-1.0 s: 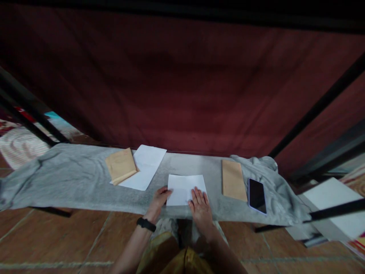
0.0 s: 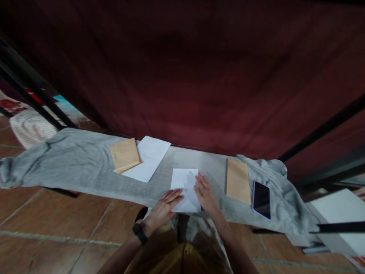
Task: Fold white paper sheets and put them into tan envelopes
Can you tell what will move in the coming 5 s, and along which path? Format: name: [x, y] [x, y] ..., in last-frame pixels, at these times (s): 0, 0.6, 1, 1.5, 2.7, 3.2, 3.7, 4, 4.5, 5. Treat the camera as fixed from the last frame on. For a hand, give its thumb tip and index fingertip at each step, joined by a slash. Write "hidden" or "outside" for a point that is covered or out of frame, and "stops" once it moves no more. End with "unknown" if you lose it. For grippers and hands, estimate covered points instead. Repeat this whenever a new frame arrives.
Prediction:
folded white paper sheet: [185, 190] [185, 190] [184, 191] [185, 191] [185, 183] stops
left hand: [173, 211]/[184, 200] [183, 188]/[181, 177] [165, 196]/[172, 185] [168, 204]/[178, 195] [173, 187]/[172, 179] [183, 190]/[185, 179] [180, 185]/[177, 175] [179, 186]/[175, 175] [178, 186]/[174, 176] [194, 187]/[193, 178]
right hand: [196, 188]/[195, 178] [187, 181]/[188, 171] [201, 184]/[199, 175] [204, 197]/[199, 185] [199, 189]/[199, 188] [186, 187]/[186, 178] [192, 184]/[194, 175] [196, 185]/[198, 175] [189, 193]/[193, 182] [195, 193]/[195, 183]

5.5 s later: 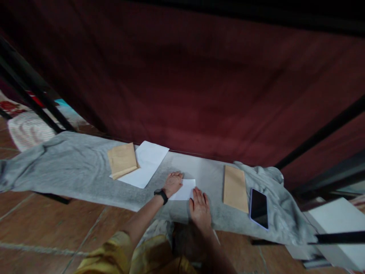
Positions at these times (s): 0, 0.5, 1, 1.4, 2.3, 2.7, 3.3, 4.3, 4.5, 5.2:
folded white paper sheet: [182, 190] [183, 179] [180, 191] stops
left hand: [180, 185]/[183, 180] [178, 178]/[180, 176] [176, 202]/[182, 194] [181, 199]/[184, 186] [186, 193]/[184, 184] [179, 196]/[178, 185] [175, 198]/[169, 186] [195, 192]/[195, 182] [195, 195]/[194, 184] [182, 214]/[186, 199]
right hand: [193, 201]/[192, 190] [197, 200]/[200, 188] [196, 198]/[197, 187] [182, 194]/[182, 185] [190, 193]/[192, 182] [184, 194]/[186, 183] [189, 200]/[192, 188] [194, 208]/[191, 199] stops

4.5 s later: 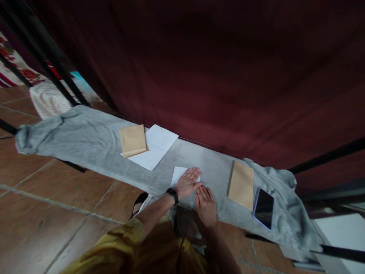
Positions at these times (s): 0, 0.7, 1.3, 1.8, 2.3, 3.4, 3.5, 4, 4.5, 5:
left hand: [200, 184]/[201, 174] [187, 200]/[192, 187] [187, 198]/[189, 184] [179, 184]/[178, 172] [193, 182]/[194, 172] [183, 174]/[182, 176] [183, 175]/[183, 175] [186, 179]/[188, 170] [188, 181]/[186, 170] [186, 185]/[184, 172]
right hand: [198, 197]/[196, 188] [198, 197]/[196, 187] [186, 185]/[188, 174] [194, 186]/[198, 175] [197, 186]/[199, 176] [202, 184]/[202, 173] [195, 183]/[195, 173] [191, 183]/[189, 175] [192, 181]/[195, 172] [194, 181]/[199, 172]

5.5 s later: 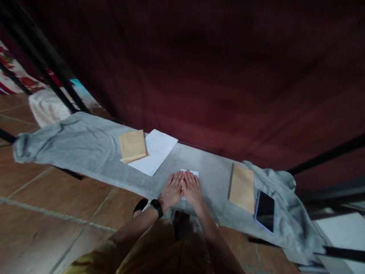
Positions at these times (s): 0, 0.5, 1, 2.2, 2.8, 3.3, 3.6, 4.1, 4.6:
left hand: [184, 188]/[186, 177] [187, 189]/[186, 176] [186, 188]/[185, 176] [187, 186]/[188, 182] [181, 182]/[180, 182] [180, 192]/[180, 181] [183, 191]/[184, 184] [191, 194]/[194, 182] [190, 193]/[185, 179]
right hand: [183, 182]/[185, 173] [193, 180]/[198, 171] [187, 197]/[191, 185] [188, 201]/[194, 187] [199, 189]/[197, 187] [203, 188]/[207, 180] [202, 188]/[206, 180] [193, 191]/[195, 181] [198, 194]/[202, 183]

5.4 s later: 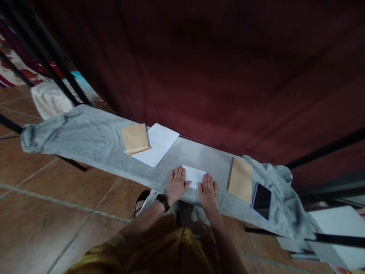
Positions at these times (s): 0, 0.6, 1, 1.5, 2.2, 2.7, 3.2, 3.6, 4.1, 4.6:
left hand: [189, 181]/[185, 170] [185, 176]/[185, 169] [184, 174]/[184, 173] [182, 176]/[183, 178] [190, 178]/[191, 171] [193, 180]/[190, 170] [189, 180]/[186, 169] [186, 179]/[184, 168] [187, 180]/[186, 171] [189, 176]/[190, 173]
right hand: [201, 186]/[205, 176] [201, 185]/[205, 176] [200, 185]/[205, 176] [200, 184]/[203, 175] [191, 181]/[190, 171] [195, 181]/[197, 171] [201, 182]/[206, 173] [205, 184]/[209, 175] [197, 189]/[200, 179] [193, 189]/[197, 178]

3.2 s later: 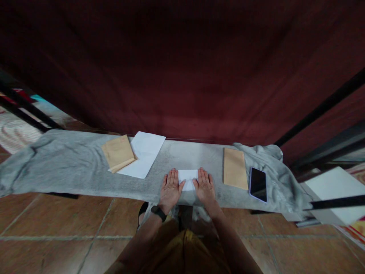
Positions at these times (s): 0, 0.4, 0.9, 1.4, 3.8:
folded white paper sheet: [188, 180] [188, 181] [187, 181] [186, 181] [184, 186]
tan envelope: [119, 153] [119, 153] [119, 153] [119, 153] [163, 190]
left hand: [183, 183]/[178, 172] [179, 183]/[175, 172] [180, 183]/[178, 174] [181, 180]/[182, 175] [175, 204]/[175, 181]
right hand: [195, 181]/[199, 171] [200, 183]/[202, 172] [192, 190]/[194, 179] [188, 192]/[190, 179] unknown

